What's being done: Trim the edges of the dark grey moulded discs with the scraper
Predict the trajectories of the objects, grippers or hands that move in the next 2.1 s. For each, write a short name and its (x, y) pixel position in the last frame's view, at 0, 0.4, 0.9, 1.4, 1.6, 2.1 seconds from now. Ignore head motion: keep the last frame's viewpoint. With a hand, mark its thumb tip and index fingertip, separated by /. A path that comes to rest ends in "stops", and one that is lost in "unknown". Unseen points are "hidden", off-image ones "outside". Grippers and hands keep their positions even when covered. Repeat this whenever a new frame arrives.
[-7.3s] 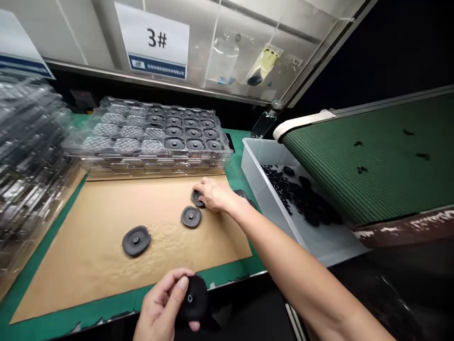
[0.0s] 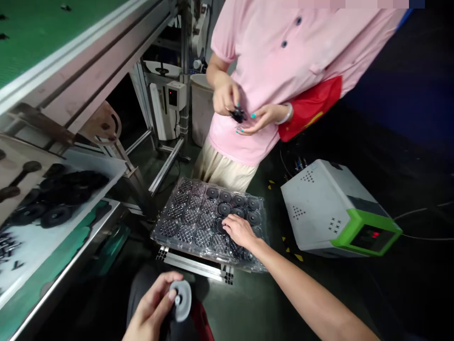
dark grey moulded disc: hidden (199, 285) (228, 262) (241, 256) (242, 257) (252, 252)
dark grey moulded disc: hidden (221, 231) (236, 223) (244, 217) (246, 217) (252, 213)
right hand: (224, 226)/(224, 225) (227, 229)/(225, 229) (260, 235)/(251, 228) (265, 242)/(254, 228) (266, 239)/(255, 225) (273, 237)/(260, 220)

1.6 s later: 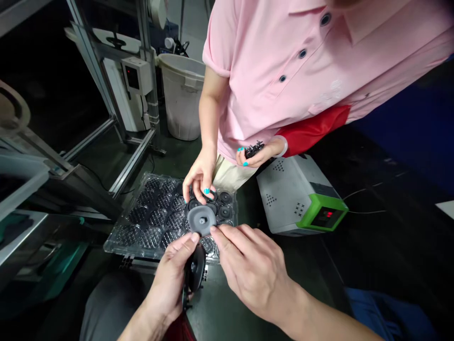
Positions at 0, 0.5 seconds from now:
dark grey moulded disc: (194, 270) (205, 262)
dark grey moulded disc: (202, 220) (210, 214)
left hand: (203, 234)/(197, 252) (211, 228)/(206, 242)
right hand: (222, 245)/(211, 229) (230, 240)/(218, 222)

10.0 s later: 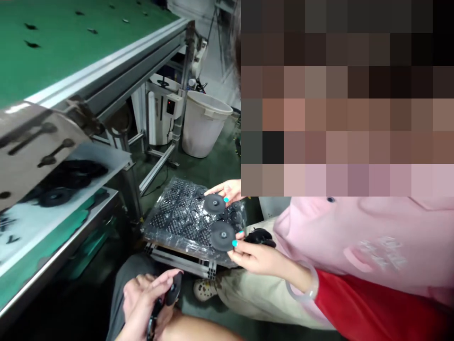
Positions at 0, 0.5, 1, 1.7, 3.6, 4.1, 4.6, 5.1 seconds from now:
dark grey moulded disc: hidden outside outside outside hidden (170, 305) (190, 288) (205, 280)
dark grey moulded disc: hidden hidden hidden (154, 278) (185, 256) (184, 242) (197, 234) (210, 232)

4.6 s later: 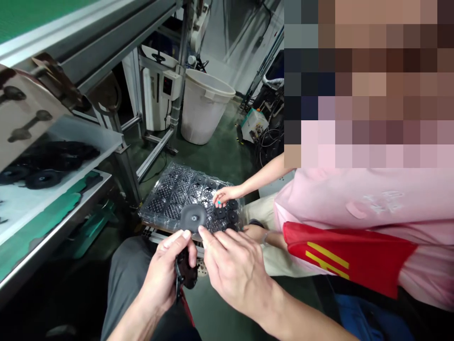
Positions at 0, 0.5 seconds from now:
dark grey moulded disc: (186, 270) (201, 262)
dark grey moulded disc: (194, 218) (207, 216)
left hand: (194, 232)/(191, 262) (207, 227)/(204, 253)
right hand: (208, 246)/(199, 227) (218, 246)/(212, 224)

